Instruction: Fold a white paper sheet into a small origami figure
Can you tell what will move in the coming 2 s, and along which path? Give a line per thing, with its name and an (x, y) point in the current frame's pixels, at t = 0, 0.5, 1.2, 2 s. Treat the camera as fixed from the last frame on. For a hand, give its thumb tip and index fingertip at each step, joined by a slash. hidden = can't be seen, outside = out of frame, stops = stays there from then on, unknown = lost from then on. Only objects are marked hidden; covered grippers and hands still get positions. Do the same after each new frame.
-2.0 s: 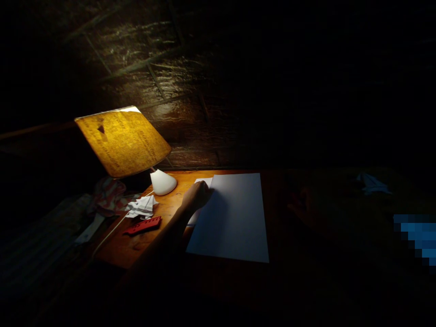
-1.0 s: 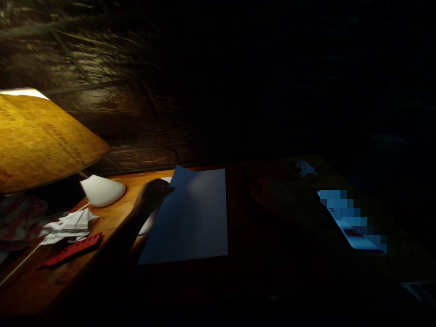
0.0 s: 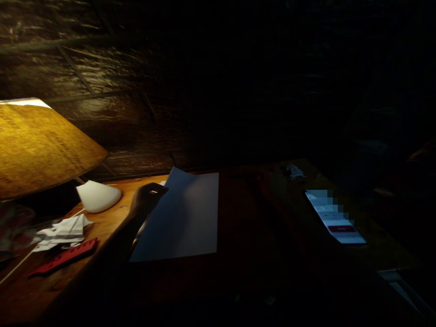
white paper sheet: (184, 214) (184, 213) (186, 204) (211, 214)
left hand: (168, 190)/(164, 192) (163, 190)/(161, 187) (164, 183)/(160, 186) (185, 192)/(189, 191)
right hand: (259, 176)/(261, 174) (259, 176)/(260, 175) (247, 182)/(247, 180) (229, 197)/(236, 207)

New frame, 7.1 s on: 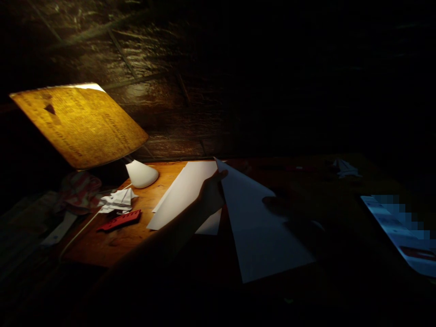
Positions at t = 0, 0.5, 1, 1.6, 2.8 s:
white paper sheet: (259, 225) (259, 227) (263, 226) (276, 219) (280, 224)
left hand: (230, 169)/(234, 162) (229, 172)/(233, 164) (230, 172)/(233, 167) (260, 206)/(264, 180) (251, 208)/(251, 183)

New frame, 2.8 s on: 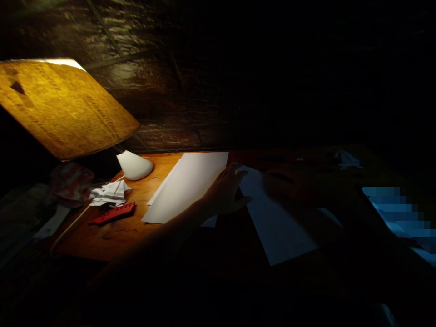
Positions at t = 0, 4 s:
right hand: (275, 186)/(266, 174) (265, 237)/(256, 199)

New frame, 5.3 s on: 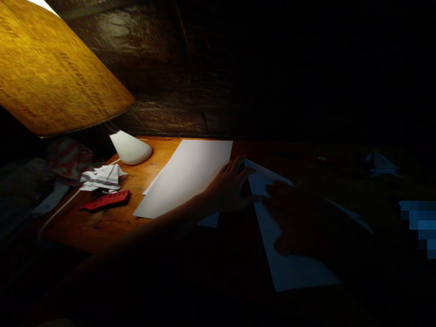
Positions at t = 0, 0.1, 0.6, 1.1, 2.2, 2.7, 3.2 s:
left hand: (262, 202)/(257, 173) (261, 202)/(256, 173) (263, 203)/(256, 173) (262, 203)/(255, 172) (270, 223)/(265, 178) (267, 227)/(265, 178) (266, 224)/(266, 178)
right hand: (274, 246)/(266, 202) (272, 243)/(266, 202) (275, 243)/(265, 201) (274, 243)/(265, 201) (276, 247)/(268, 201) (278, 247)/(267, 201) (346, 253)/(342, 225)

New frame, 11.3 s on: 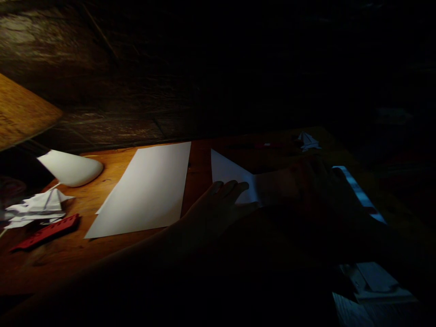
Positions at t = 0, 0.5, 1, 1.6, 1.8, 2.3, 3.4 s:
left hand: (236, 206)/(260, 200) (241, 212)/(250, 208) (246, 224)/(251, 215) (240, 220)/(256, 207) (238, 221)/(256, 206) (220, 221)/(242, 208) (272, 264)/(265, 215)
right hand: (292, 191)/(293, 169) (281, 204)/(263, 200) (279, 217)/(262, 206) (299, 220)/(285, 201) (302, 222)/(288, 204) (308, 223)/(289, 205) (289, 225)/(273, 205)

